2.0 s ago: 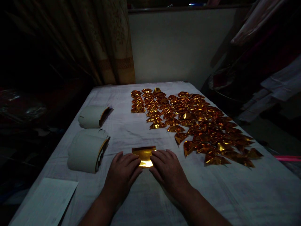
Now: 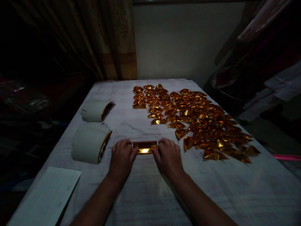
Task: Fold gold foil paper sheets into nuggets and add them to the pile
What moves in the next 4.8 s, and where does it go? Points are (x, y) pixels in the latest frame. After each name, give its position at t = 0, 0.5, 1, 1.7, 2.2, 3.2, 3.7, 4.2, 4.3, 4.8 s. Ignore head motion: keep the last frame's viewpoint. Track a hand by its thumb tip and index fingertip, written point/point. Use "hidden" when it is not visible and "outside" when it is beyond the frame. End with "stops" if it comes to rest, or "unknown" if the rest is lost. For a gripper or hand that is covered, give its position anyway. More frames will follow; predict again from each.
gold foil paper sheet: (145, 148) (145, 147) (145, 148) (144, 147) (144, 141) (145, 138) (145, 141) (145, 142) (145, 142) (144, 147)
left hand: (135, 148)/(133, 153) (151, 168)/(153, 155) (143, 167)/(145, 156) (140, 166)/(144, 156) (140, 159)/(143, 150) (140, 153)/(142, 144) (141, 154)/(144, 149) (140, 151)/(141, 151) (140, 151)/(140, 152) (130, 145)/(132, 146)
right hand: (154, 148)/(156, 150) (154, 148)/(156, 150) (158, 148)/(157, 147) (156, 163)/(151, 152) (157, 158)/(153, 146) (148, 153)/(146, 141) (152, 150)/(151, 141) (153, 150)/(151, 139) (154, 148)/(152, 137) (158, 143)/(155, 136)

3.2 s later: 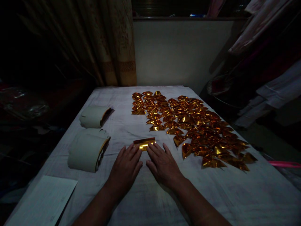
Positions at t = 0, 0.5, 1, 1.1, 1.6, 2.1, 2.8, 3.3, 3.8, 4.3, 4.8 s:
gold foil paper sheet: (144, 144) (144, 148) (144, 149) (144, 149) (143, 154) (144, 154) (146, 150) (144, 151) (142, 151) (142, 151) (147, 154)
left hand: (138, 161)/(141, 151) (140, 161)/(143, 157) (139, 159)/(139, 159) (139, 159)/(139, 159) (129, 153)/(131, 153) (128, 153)/(133, 148) (141, 164)/(140, 149) (139, 162)/(143, 156) (137, 162)/(141, 157) (136, 163)/(141, 156) (133, 164)/(140, 159)
right hand: (147, 160)/(145, 148) (151, 158)/(150, 148) (152, 157)/(150, 146) (153, 155)/(151, 144) (157, 151)/(154, 143) (157, 151)/(155, 141) (158, 151)/(156, 140) (155, 155)/(153, 142) (154, 157)/(153, 142) (154, 154)/(153, 152) (164, 149)/(160, 147)

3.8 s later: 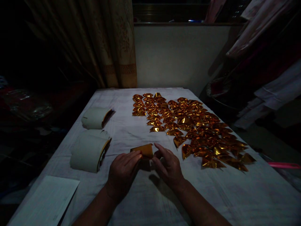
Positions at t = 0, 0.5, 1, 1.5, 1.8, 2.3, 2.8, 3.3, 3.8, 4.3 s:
left hand: (138, 162)/(142, 157) (137, 163)/(142, 156) (134, 164)/(141, 160) (132, 163)/(141, 155) (136, 163)/(142, 159) (146, 177)/(148, 157) (146, 168)/(148, 160) (136, 164)/(142, 163) (138, 162)/(136, 165) (137, 157)/(133, 163)
right hand: (155, 157)/(154, 143) (154, 155)/(154, 152) (164, 150)/(160, 148) (158, 155)/(153, 152) (159, 154)/(153, 152) (158, 154)/(153, 152) (153, 165)/(148, 163) (156, 157)/(150, 154) (155, 155)/(153, 154) (155, 152)/(156, 156)

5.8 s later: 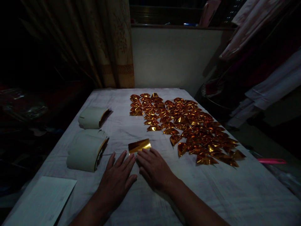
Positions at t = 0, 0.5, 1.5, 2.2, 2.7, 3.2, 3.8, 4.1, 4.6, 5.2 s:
gold foil paper sheet: (139, 149) (140, 149) (140, 153) (140, 159) (139, 162) (137, 167) (138, 167) (138, 168) (137, 166) (139, 164)
left hand: (134, 174)/(137, 158) (130, 169)/(133, 160) (132, 158)/(133, 156) (131, 154)/(132, 146) (129, 154)/(133, 149) (128, 156)/(131, 149) (132, 160)/(129, 160) (132, 161)/(130, 161) (130, 157)/(132, 151) (140, 176)/(138, 172)
right hand: (143, 165)/(137, 155) (152, 165)/(148, 150) (154, 155)/(151, 148) (151, 155)/(150, 148) (153, 161)/(146, 158) (151, 166)/(146, 166) (150, 166)/(145, 166) (150, 166)/(146, 166) (150, 166)/(146, 168) (149, 169)/(145, 169)

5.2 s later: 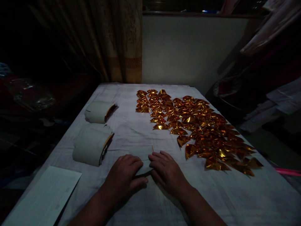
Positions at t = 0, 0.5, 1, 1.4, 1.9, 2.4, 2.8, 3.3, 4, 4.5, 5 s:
gold foil paper sheet: (144, 162) (144, 157) (144, 158) (145, 145) (147, 146) (147, 145) stops
left hand: (145, 175)/(143, 170) (137, 159)/(137, 159) (137, 162)/(138, 163) (139, 154)/(141, 157) (140, 150)/(140, 151) (140, 150)/(145, 143) (152, 164)/(153, 150) (152, 164)/(153, 149) (152, 164)/(152, 150) (137, 160)/(140, 150) (136, 159)/(139, 150)
right hand: (154, 169)/(149, 168) (152, 159)/(150, 159) (151, 158)/(149, 160) (154, 152)/(151, 152) (156, 150)/(153, 151) (155, 146)/(155, 148) (155, 145)/(155, 147) (155, 143)/(156, 146) (156, 146)/(155, 143) (158, 146)/(156, 141) (141, 163)/(142, 147)

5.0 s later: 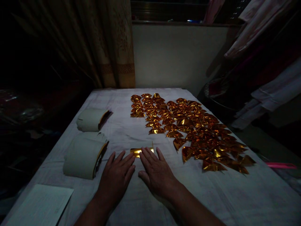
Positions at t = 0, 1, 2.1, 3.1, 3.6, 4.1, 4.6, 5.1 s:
gold foil paper sheet: (141, 150) (141, 152) (140, 159) (143, 161) stops
left hand: (133, 167)/(136, 158) (131, 167)/(134, 159) (138, 169)/(136, 171) (139, 167)/(137, 170) (139, 166)/(136, 170) (138, 165)/(136, 168) (134, 166)/(136, 167) (135, 166)/(136, 166)
right hand: (138, 172)/(138, 154) (151, 169)/(149, 152) (144, 169)/(140, 163) (146, 166)/(146, 169) (147, 164)/(146, 166) (143, 165)/(145, 166) (149, 167)/(146, 168) (148, 167)/(146, 167)

